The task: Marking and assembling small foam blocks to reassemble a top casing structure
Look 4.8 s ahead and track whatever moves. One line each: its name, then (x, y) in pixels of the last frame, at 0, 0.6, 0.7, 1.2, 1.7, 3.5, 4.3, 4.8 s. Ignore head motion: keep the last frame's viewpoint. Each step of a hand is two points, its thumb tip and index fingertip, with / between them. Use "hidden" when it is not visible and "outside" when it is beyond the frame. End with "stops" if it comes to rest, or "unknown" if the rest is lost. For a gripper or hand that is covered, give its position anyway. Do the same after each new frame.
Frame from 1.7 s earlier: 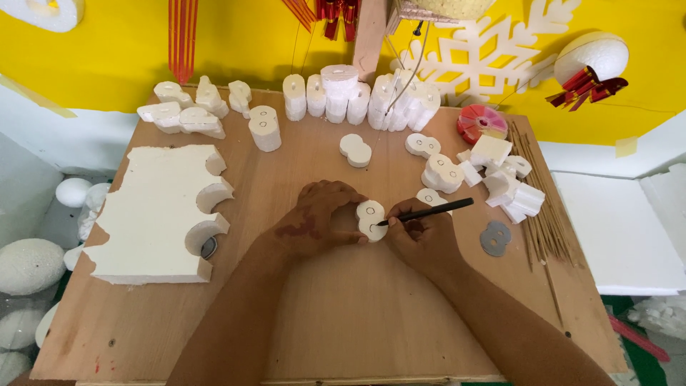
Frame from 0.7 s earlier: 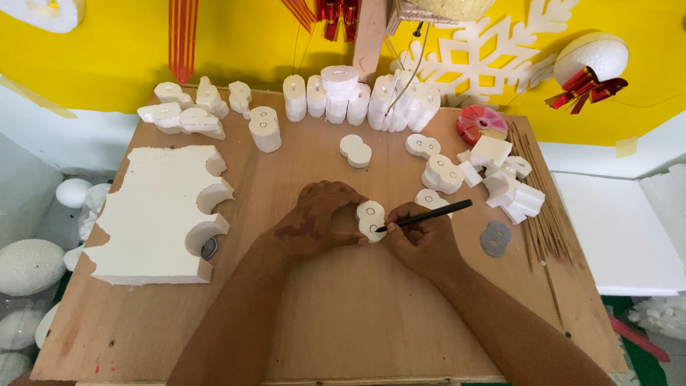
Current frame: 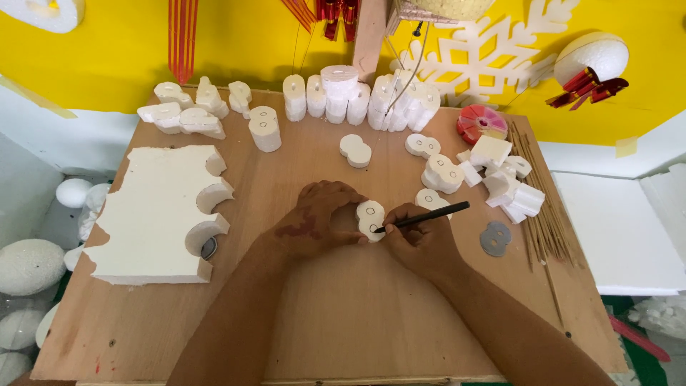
black marker pen: (423, 217) (427, 214) (431, 213) (450, 221) (447, 230) (386, 238) stops
thin white foam figure eight: (371, 220) (371, 220) (371, 220) (384, 218) (402, 233) (466, 214) stops
left hand: (366, 237)/(365, 199) (368, 236)/(366, 199) (366, 235)/(365, 199) (371, 237)/(375, 198) (395, 254)/(381, 214) (346, 359)/(355, 328) (311, 353)/(318, 336) (294, 334)/(300, 316)
right hand: (390, 227)/(388, 228) (393, 221)/(391, 221) (397, 222)/(394, 221) (406, 232)/(415, 197) (403, 263)/(409, 218) (376, 232)/(363, 215) (368, 233)/(359, 213) (369, 235)/(361, 216)

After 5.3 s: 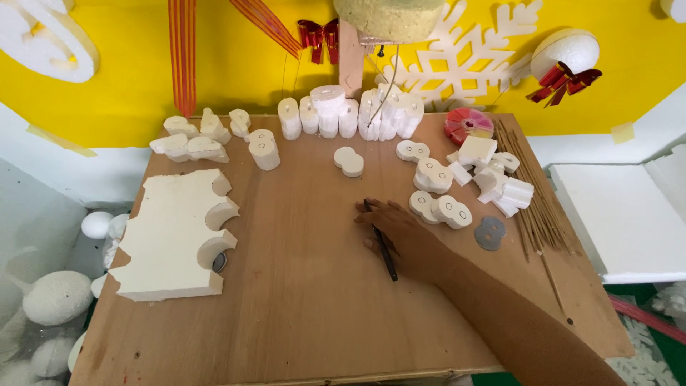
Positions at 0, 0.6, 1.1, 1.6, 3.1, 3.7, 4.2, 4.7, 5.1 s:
black marker pen: (382, 241) (383, 244) (385, 243) (426, 217) (412, 203) stops
thin white foam figure eight: (348, 161) (348, 161) (342, 166) (360, 220) (373, 230) stops
left hand: outside/(331, 363) (325, 228)/(319, 202) (330, 184)/(339, 162) (352, 231)/(352, 201) (371, 244)/(372, 210) stops
right hand: (366, 239)/(356, 222) (368, 242)/(357, 224) (368, 241)/(358, 222) (399, 207)/(380, 205) (379, 217)/(379, 215) (381, 218)/(379, 217) (380, 220)/(378, 220) (381, 219)/(379, 217) (381, 215)/(381, 213)

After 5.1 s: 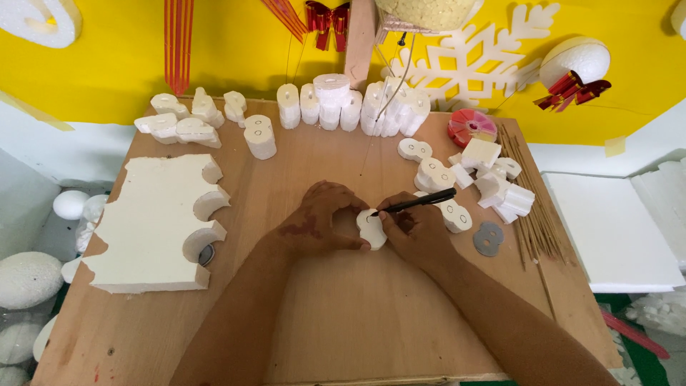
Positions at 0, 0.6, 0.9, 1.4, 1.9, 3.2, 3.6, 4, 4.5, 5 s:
right hand: (380, 213)/(379, 211) (383, 214)/(382, 211) (383, 214)/(382, 212) (384, 216)/(383, 216) (384, 215)/(383, 214) (383, 227)/(380, 227) stops

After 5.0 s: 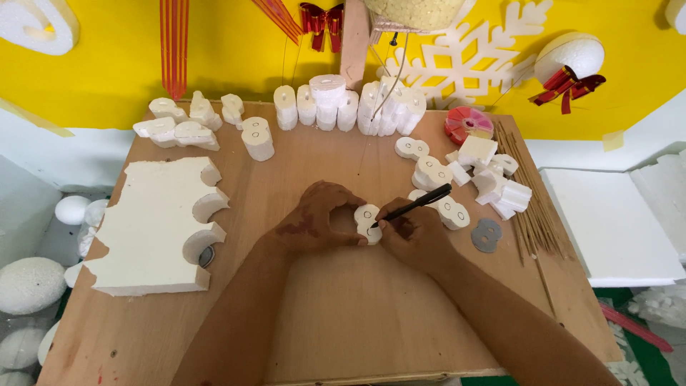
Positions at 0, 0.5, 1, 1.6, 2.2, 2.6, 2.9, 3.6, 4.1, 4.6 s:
black marker pen: (412, 207) (412, 208) (415, 204) (414, 203) (415, 204) (416, 203) (415, 204) (512, 196) (511, 202) (482, 174)
right hand: (384, 224)/(379, 222) (383, 224)/(378, 222) (386, 223)/(383, 222) (387, 226)/(383, 224) (387, 227)/(382, 227) (387, 224)/(382, 223) (388, 227)/(384, 225) (504, 167)/(473, 174) (571, 204)/(487, 220) (482, 179)/(465, 175)

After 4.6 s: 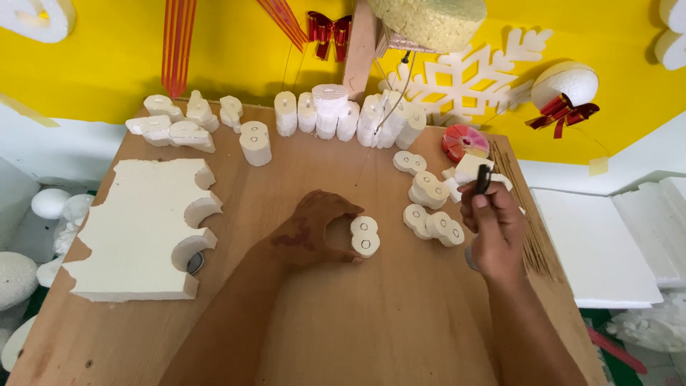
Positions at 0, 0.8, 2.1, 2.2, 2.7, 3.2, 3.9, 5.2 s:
black marker pen: (480, 193) (460, 194) (457, 194) (456, 192) (541, 187) (450, 222) (388, 263) (413, 242)
thin white foam figure eight: (364, 236) (361, 236) (438, 183) stops
thick white foam figure-eight block: (255, 144) (255, 144) (255, 144) (255, 144) (255, 144) (255, 144) (259, 140) (331, 223)
left hand: (361, 257)/(360, 210) (359, 257)/(359, 215) (366, 268)/(363, 217) (366, 267)/(363, 217) (364, 250)/(361, 221) (348, 232)/(355, 219) (278, 169)/(265, 135) (333, 250)/(332, 203)
right hand: (480, 197)/(463, 192) (459, 203)/(464, 189) (434, 206)/(458, 173) (432, 207)/(461, 173) (515, 179)/(524, 173) (430, 224)/(433, 221) (379, 275)/(377, 263) (395, 243)/(389, 243)

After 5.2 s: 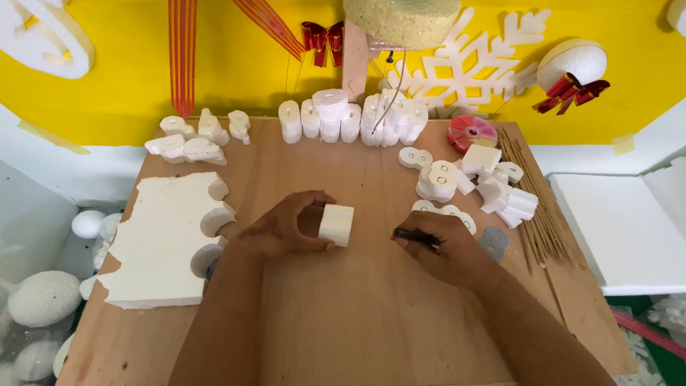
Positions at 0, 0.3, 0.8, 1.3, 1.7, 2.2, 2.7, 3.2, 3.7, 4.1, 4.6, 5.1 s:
black marker pen: (418, 237) (457, 209) (430, 202) (426, 203) (431, 195) (422, 191) (416, 191) stops
thick white foam figure-eight block: (337, 224) (366, 231) stops
left hand: (340, 250)/(337, 204) (361, 255)/(357, 210) stops
right hand: (400, 239)/(393, 239) (467, 200)/(430, 217) (393, 205)/(392, 201) (393, 200)/(388, 200) (399, 199)/(392, 198) (391, 203)/(388, 201) (384, 207)/(383, 204) stops

